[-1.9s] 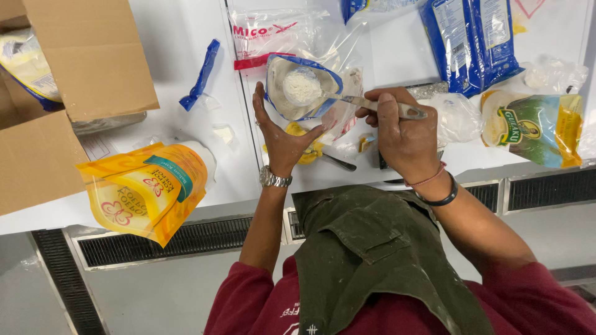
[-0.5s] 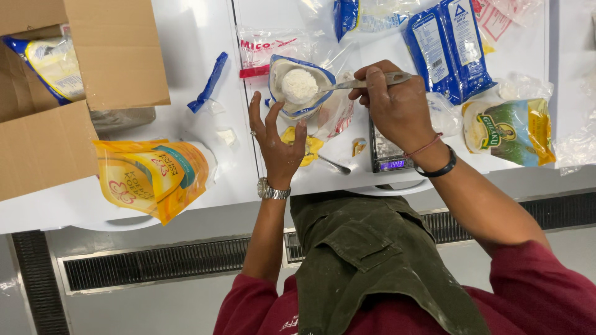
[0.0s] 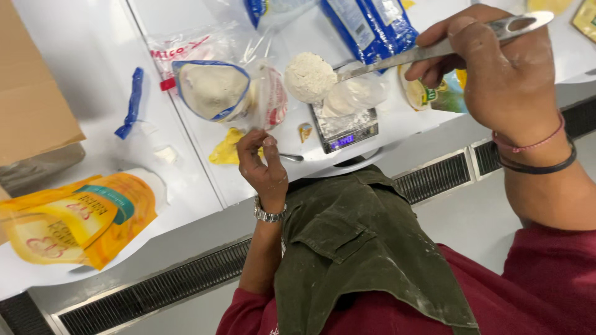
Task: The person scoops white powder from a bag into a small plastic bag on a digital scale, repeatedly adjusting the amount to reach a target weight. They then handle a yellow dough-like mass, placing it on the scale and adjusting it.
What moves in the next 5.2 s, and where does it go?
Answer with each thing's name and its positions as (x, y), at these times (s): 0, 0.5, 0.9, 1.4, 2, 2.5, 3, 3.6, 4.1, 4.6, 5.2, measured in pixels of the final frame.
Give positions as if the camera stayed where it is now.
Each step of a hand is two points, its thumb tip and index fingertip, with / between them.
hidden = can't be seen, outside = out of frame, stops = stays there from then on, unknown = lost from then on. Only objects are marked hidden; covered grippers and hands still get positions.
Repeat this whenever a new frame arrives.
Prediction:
steel ladle: (396, 61) (462, 69) (448, 71) (418, 100) (394, 116) (405, 117) (412, 113) (276, 54) (185, 87) (202, 73) (214, 63)
open blue and white flour bag: (214, 90) (214, 90) (214, 90) (214, 90) (214, 90) (214, 90) (214, 90) (214, 90) (196, 69) stops
small clear plastic bag of flour: (354, 93) (384, 88) (383, 89) (380, 86) (373, 92) (372, 95) (374, 95) (331, 76) stops
left hand: (269, 141)/(260, 134) (372, 100)/(360, 114) (365, 100)/(360, 112) (356, 99)/(353, 113) (352, 100)/(351, 115) (351, 99)/(349, 114) (349, 101)/(349, 119) (238, 129)/(191, 130) (230, 94)/(154, 76) (233, 92)/(154, 78) (235, 94)/(143, 80)
right hand: (469, 27)/(437, 51) (517, 46)/(490, 63) (489, 51)/(469, 64) (429, 119)/(423, 102) (403, 151)/(405, 135) (408, 152)/(414, 137) (421, 146)/(423, 133) (329, 70)/(315, 56) (215, 118)/(194, 101) (221, 48)/(220, 65) (232, 30)/(230, 51)

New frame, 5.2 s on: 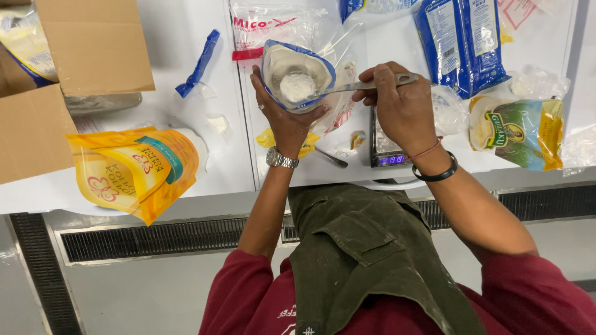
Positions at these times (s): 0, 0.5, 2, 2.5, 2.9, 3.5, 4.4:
steel ladle: (345, 88) (408, 67) (514, 159) (494, 156) (527, 155) (528, 140) (322, 129)
small clear plastic bag of flour: (447, 112) (447, 112) (454, 120) (449, 122) (445, 119) (432, 120) (432, 120)
left hand: (330, 109)/(252, 77) (352, 143)/(284, 116) (448, 126)/(437, 141) (445, 128)/(439, 143) (443, 128)/(433, 143) (418, 138)/(404, 151) (326, 102)/(269, 81)
right hand: (381, 66)/(362, 80) (471, 30)/(436, 53) (509, 196)/(520, 181) (483, 194)/(497, 185) (525, 199)/(529, 182) (580, 179)/(558, 160) (332, 152)/(326, 135)

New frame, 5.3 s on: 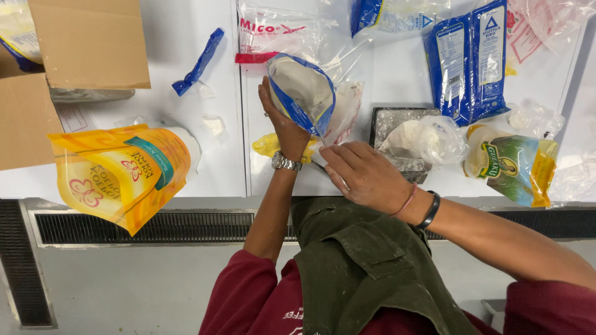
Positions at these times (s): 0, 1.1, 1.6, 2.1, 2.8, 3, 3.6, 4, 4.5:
steel ladle: (322, 140) (536, 120) (570, 191) (518, 197) (530, 192) (557, 188) (540, 175) (367, 135) (338, 134)
open blue and white flour bag: (301, 93) (297, 88) (297, 88) (297, 88) (297, 88) (297, 88) (297, 88) (308, 84) (311, 94)
small clear plastic bag of flour: (426, 140) (426, 140) (441, 139) (443, 137) (445, 137) (439, 137) stops
left hand: (320, 108)/(261, 87) (332, 157)/(285, 131) (468, 163)/(440, 171) (455, 152)/(441, 160) (446, 142)/(427, 158) (424, 152)/(409, 164) (290, 162)/(286, 158) (329, 126)/(269, 95) (330, 118)/(271, 86)
right hand: (328, 170)/(323, 148) outside/(583, 138) outside/(592, 203) (505, 231)/(521, 219) (520, 237)/(527, 217) (578, 235)/(559, 205) (591, 214)/(556, 182) (387, 181)/(381, 163) (346, 159)/(344, 145)

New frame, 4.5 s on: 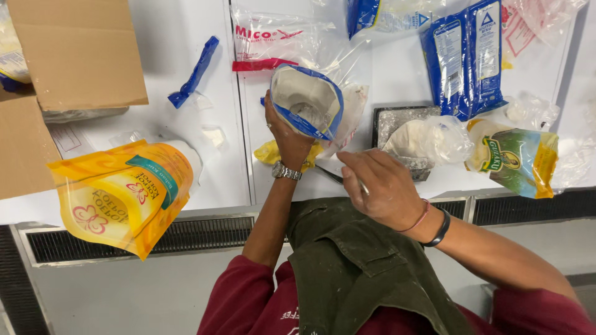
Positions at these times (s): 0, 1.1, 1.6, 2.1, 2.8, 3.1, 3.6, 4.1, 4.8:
steel ladle: (336, 145) (484, 144) (520, 180) (481, 181) (508, 179) (531, 181) (471, 139) (387, 119) (337, 124)
small clear plastic bag of flour: (430, 140) (430, 140) (448, 138) (446, 132) (449, 135) (440, 138) stops
left hand: (326, 123)/(267, 96) (338, 160)/(313, 143) (476, 155)/(451, 162) (463, 147)/(446, 154) (455, 147)/(436, 160) (390, 188)/(385, 182) (309, 140)/(272, 122) (327, 127)/(268, 92) (315, 133)/(265, 99)
right hand: (345, 169)/(342, 155) (584, 179)/(547, 167) (586, 224)/(564, 208) (499, 227)/(512, 214) (537, 240)/(531, 213) (588, 236)/(566, 208) (558, 201)/(528, 174) (461, 158)/(436, 143) (374, 156)/(386, 126)

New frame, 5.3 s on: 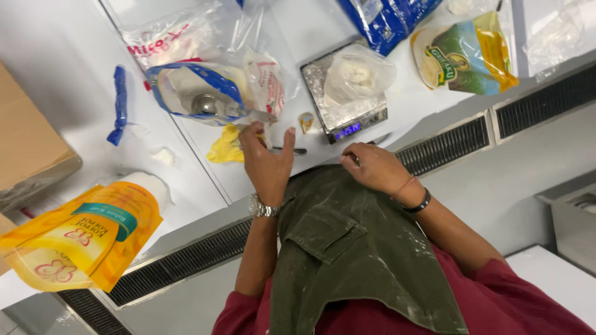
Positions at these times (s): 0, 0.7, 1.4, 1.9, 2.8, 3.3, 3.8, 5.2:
Rose Brand rice flour bag: (265, 87) (253, 94) (298, 170) (352, 199) (321, 164) (316, 172) (315, 169) (319, 164)
left hand: (291, 132)/(263, 127) (271, 108)/(266, 125) (327, 183)/(313, 196) (399, 180)/(384, 198) (341, 104)/(329, 132) (329, 109)/(320, 110) (313, 117)/(314, 103) unknown
right hand: (342, 159)/(346, 155) (375, 142)/(381, 115) (377, 167)/(374, 138) (414, 195)/(357, 167) (380, 161)/(353, 157) (376, 159)/(350, 165) (374, 156)/(348, 166) (377, 145)/(352, 159)

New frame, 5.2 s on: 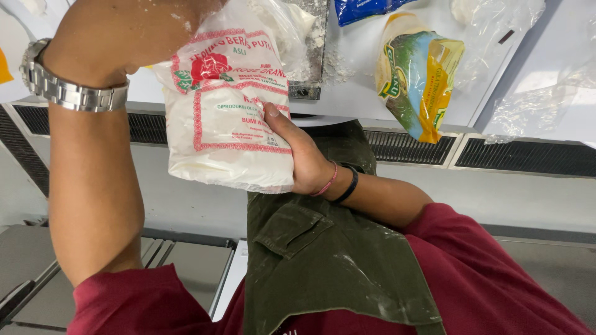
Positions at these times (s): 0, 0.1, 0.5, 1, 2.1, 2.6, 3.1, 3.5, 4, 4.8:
Rose Brand rice flour bag: (229, 100) (229, 100) (223, 104) (220, 108) (224, 99) (223, 102) (222, 99) (221, 99) (216, 99) (223, 97)
right hand: (273, 106)/(242, 109) (276, 108)/(242, 113) (266, 117)/(237, 121) (259, 120)/(234, 118) (262, 112)/(236, 118) (257, 117)/(232, 119) (250, 120)/(227, 119) (254, 118)/(230, 122) (245, 121)/(225, 122) (253, 131)/(236, 123)

